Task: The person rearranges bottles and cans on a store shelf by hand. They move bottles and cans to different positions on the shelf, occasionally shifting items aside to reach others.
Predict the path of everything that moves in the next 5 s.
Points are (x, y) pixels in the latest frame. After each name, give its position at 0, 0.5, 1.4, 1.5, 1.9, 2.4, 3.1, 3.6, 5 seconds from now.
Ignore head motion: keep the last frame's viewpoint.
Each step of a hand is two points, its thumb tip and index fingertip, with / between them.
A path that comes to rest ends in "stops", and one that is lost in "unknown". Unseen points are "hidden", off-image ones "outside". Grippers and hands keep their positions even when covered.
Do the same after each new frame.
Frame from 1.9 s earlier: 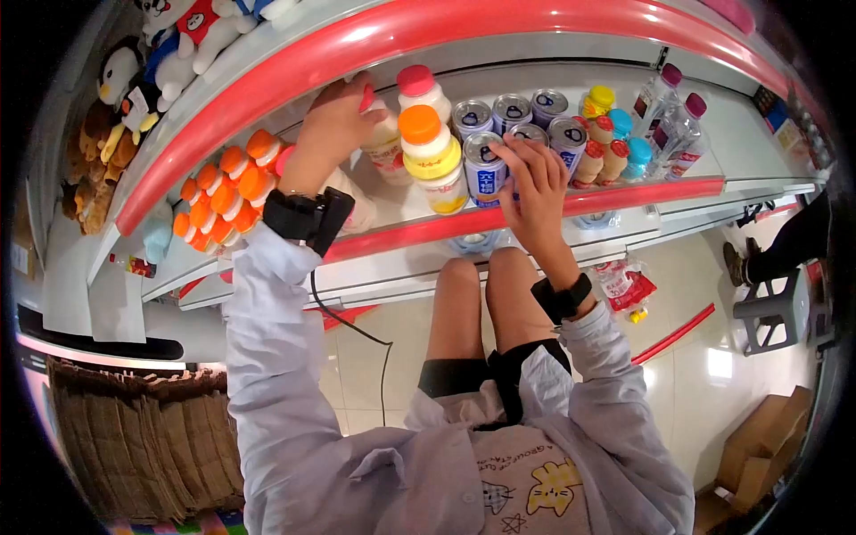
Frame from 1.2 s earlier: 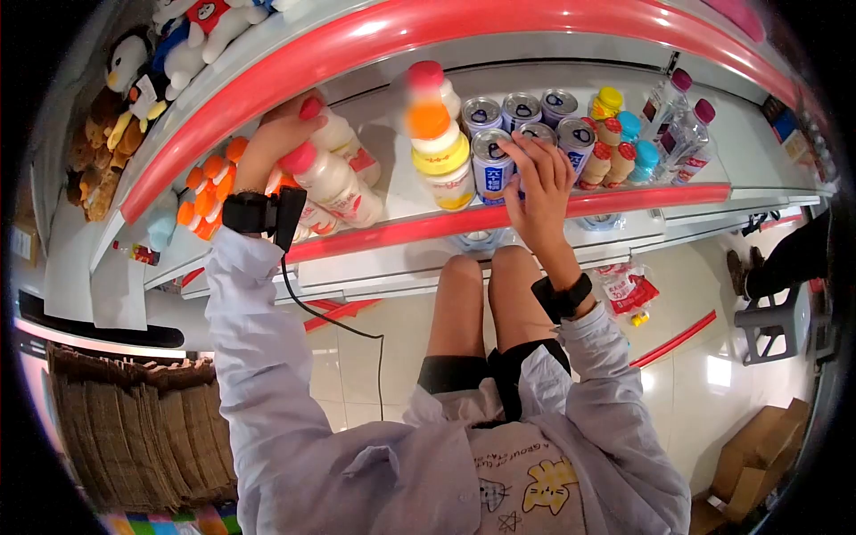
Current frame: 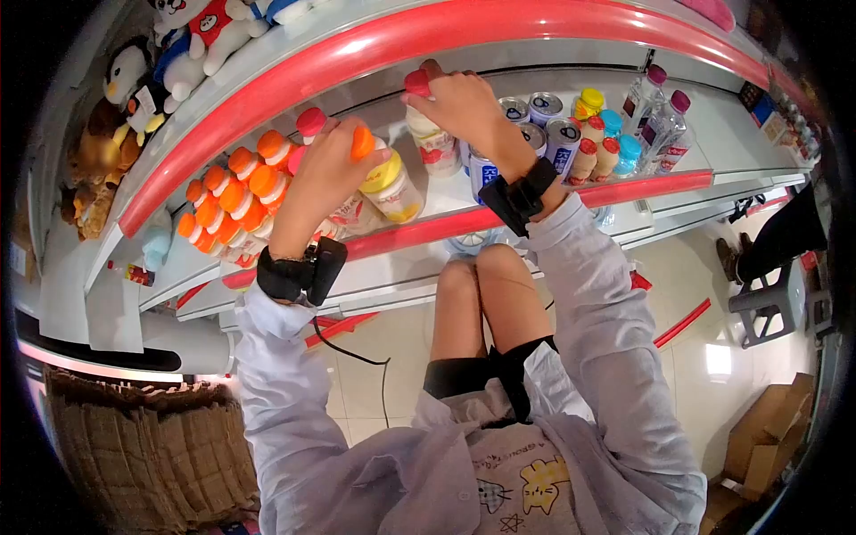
white bottle with pink cap: (429, 128) (366, 110) (379, 122) (381, 123) (387, 129) (373, 119) stops
blue and white can: (483, 177) (483, 177) (483, 177) (483, 177) (488, 165) (481, 161) (433, 175) (435, 184) (435, 184)
blue and white can: (474, 122) (474, 122) (474, 122) (474, 122) (474, 122) (474, 122) (474, 122) (471, 139) (414, 133)
blue and white can: (531, 143) (531, 143) (531, 143) (531, 143) (531, 143) (531, 143) (531, 143) (531, 143) (521, 161)
left hand: (387, 152)/(361, 132) (385, 157)/(354, 121) (421, 127)/(393, 97) (420, 127)/(393, 96) (385, 113)/(388, 98) (372, 110)/(374, 98) (387, 131)/(387, 100) stops
right hand: (407, 101)/(427, 74) (356, 114)/(370, 93) (468, 130)/(475, 101) (462, 136)/(469, 101) (488, 169)/(482, 135) (482, 170)/(470, 134) (438, 183)/(423, 149) (467, 135)/(469, 103) (531, 154)/(515, 126)

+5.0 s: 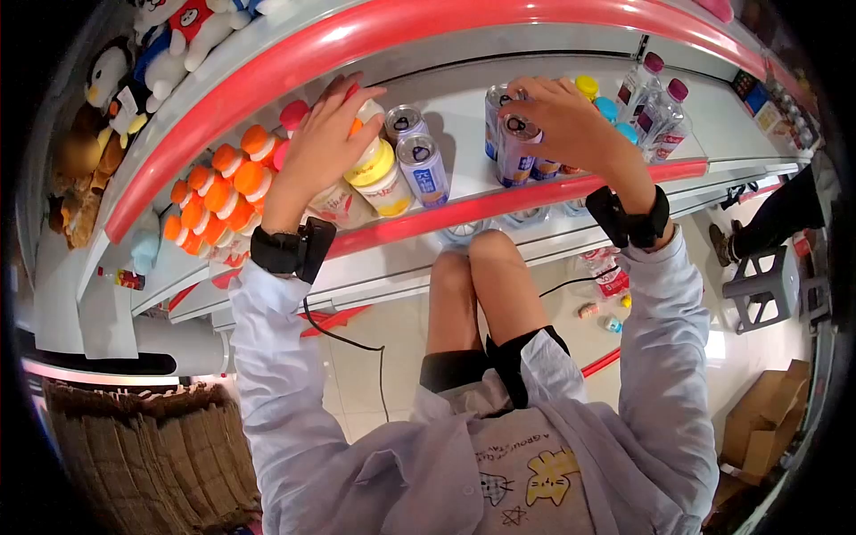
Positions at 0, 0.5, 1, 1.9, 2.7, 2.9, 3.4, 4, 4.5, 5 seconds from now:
blue and white can: (516, 150) (478, 160) (477, 171) stops
blue and white can: (498, 115) (498, 115) (498, 124) (445, 105) stops
blue and white can: (546, 165) (546, 165) (546, 165) (546, 165) (529, 145) (501, 151) stops
blue and white can: (541, 93) (541, 93) (541, 93) (541, 93) (541, 93) (541, 93) (535, 115) (481, 106) (492, 101) (492, 101)
small beige bottle with red lid: (581, 145) (581, 145) (581, 145) (581, 145) (581, 145) (581, 145) (581, 145) (581, 145) (583, 147) (538, 154)
left hand: (378, 120)/(376, 90) (378, 119)/(375, 90) (379, 119)/(375, 89) (374, 118)/(376, 90) (476, 172)/(464, 106) (473, 185)/(466, 107) (475, 184)/(472, 102) (476, 180)/(471, 98) (518, 150)/(501, 92) (512, 146)/(504, 96)
right hand: (526, 143)/(510, 113) (485, 161)/(461, 130) (500, 114)/(484, 81) (481, 92)/(472, 79) (518, 136)/(530, 103) (492, 142)/(499, 105) (525, 99)/(533, 78) (494, 91)/(494, 88) (578, 141)/(575, 119) (533, 159)/(538, 142)

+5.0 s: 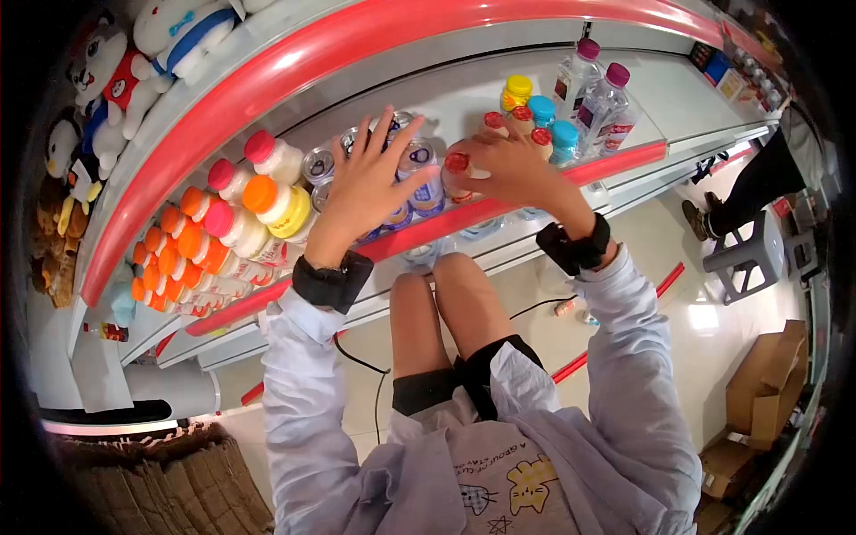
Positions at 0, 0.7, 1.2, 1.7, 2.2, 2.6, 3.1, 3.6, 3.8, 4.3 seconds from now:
small beige bottle with red lid: (459, 177) (457, 178) (457, 178) (475, 169) (458, 174) stops
small beige bottle with red lid: (494, 124) (445, 143) stops
small beige bottle with red lid: (540, 143) (540, 143) (540, 143) (540, 143) (540, 143) (540, 143) (540, 143) (540, 143) (540, 143) (524, 157)
right hand: (459, 180)/(463, 160) (442, 145)/(453, 130) (467, 151)/(463, 132) (477, 191)/(487, 155) (459, 200)/(466, 160) (445, 144)/(435, 126) (438, 150)/(427, 129) (462, 123)/(433, 133) (469, 132)/(459, 122) (516, 144)/(530, 130)

